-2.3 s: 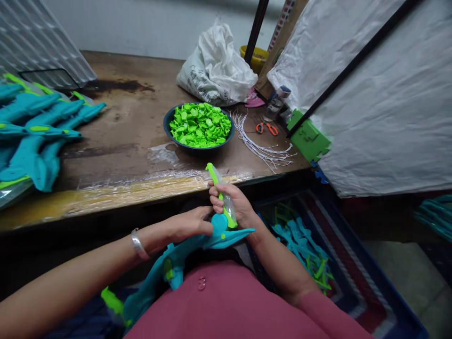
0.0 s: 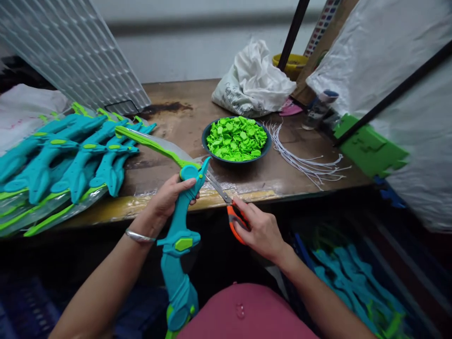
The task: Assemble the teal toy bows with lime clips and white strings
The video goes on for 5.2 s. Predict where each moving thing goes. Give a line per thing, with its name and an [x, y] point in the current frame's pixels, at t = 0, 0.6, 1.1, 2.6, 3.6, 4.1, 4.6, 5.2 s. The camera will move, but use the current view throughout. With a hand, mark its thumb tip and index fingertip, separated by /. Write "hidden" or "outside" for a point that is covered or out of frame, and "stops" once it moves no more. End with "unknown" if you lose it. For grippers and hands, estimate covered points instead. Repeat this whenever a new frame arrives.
teal toy bow with lime tips: [178, 241] [173, 245] [171, 251] [169, 249] [165, 253] [168, 253] [161, 252] [184, 263]
orange-handled scissors: [230, 206] [223, 206] [226, 207] [216, 208] [215, 203] [218, 205] [301, 154] [310, 158]
left hand: [202, 180]/[196, 180] [194, 183]/[188, 182] [192, 183]/[182, 184] [183, 184]/[179, 183] [176, 191]/[173, 185] [179, 185]/[181, 188] [181, 182]/[183, 190] [218, 205]/[214, 197]
right hand: [237, 219]/[233, 198] [231, 220]/[228, 199] [233, 217]/[225, 199] [223, 219]/[220, 199] [223, 209]/[216, 194] [217, 214]/[217, 197] [297, 146]/[310, 155] [226, 207]/[222, 193]

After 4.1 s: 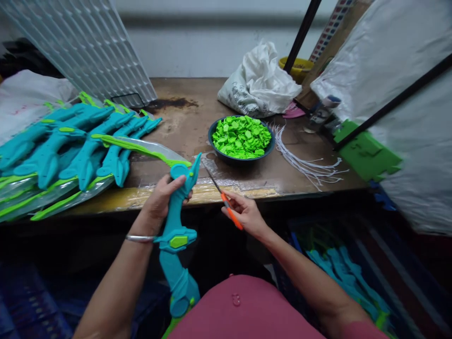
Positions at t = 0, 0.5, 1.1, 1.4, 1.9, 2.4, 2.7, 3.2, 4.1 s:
teal toy bow with lime tips: [175, 239] [170, 236] [195, 245] [191, 259] [188, 269] [192, 267] [196, 265] [182, 249] [198, 222]
orange-handled scissors: [224, 197] [302, 154] [311, 158] stops
left hand: [188, 176]/[189, 179] [191, 173]/[191, 181] [228, 194]/[222, 189] [236, 200]/[227, 200] [234, 208]/[229, 205] [235, 204]/[230, 198] [232, 205]/[226, 195] [214, 217]/[208, 196] [220, 236]/[218, 208]
right hand: [222, 206]/[221, 191] [298, 147]/[310, 156] [235, 197]/[230, 185] [231, 194]/[230, 191] [230, 196]/[230, 195] [233, 199]/[230, 195] [235, 201]/[230, 197] [256, 210]/[265, 164] [243, 233]/[242, 203]

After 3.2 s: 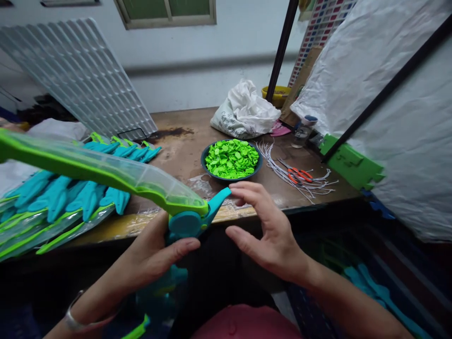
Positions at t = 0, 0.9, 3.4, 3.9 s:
teal toy bow with lime tips: [168, 273] [186, 246] [184, 240] [187, 238]
left hand: [198, 239]/[195, 220] [205, 258]/[206, 230] [203, 240]/[202, 232] [210, 242]/[199, 256]
right hand: [229, 230]/[230, 191] [211, 252]/[213, 226] [220, 241]/[223, 217] [212, 246]/[215, 226]

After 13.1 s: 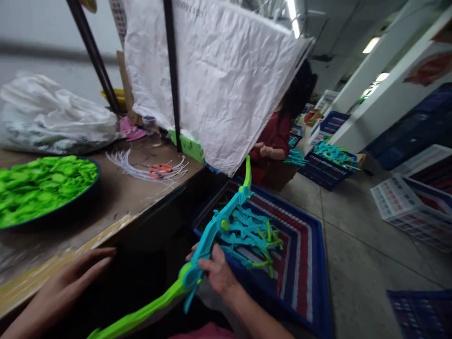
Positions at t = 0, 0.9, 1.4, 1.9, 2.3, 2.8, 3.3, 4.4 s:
teal toy bow with lime tips: [220, 222] outside outside hidden hidden hidden outside outside
left hand: [115, 258]/[117, 253] outside outside unknown
right hand: [200, 260]/[198, 245] outside [12, 322]/[33, 301] outside outside outside [83, 335]/[74, 313] [44, 207]/[53, 203]

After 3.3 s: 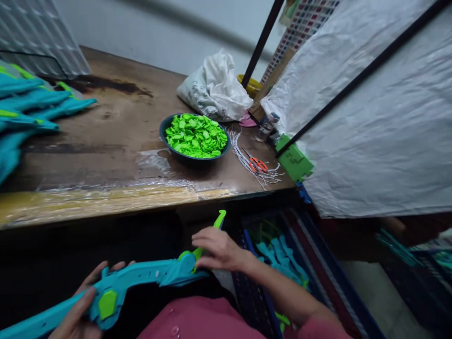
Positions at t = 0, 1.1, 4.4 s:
teal toy bow with lime tips: [109, 299] [117, 295] [152, 288]
left hand: [97, 276]/[106, 262] [104, 285]/[113, 261] [151, 267]/[156, 252]
right hand: [197, 262]/[194, 240] [193, 149]/[195, 148] [229, 232]/[232, 237]

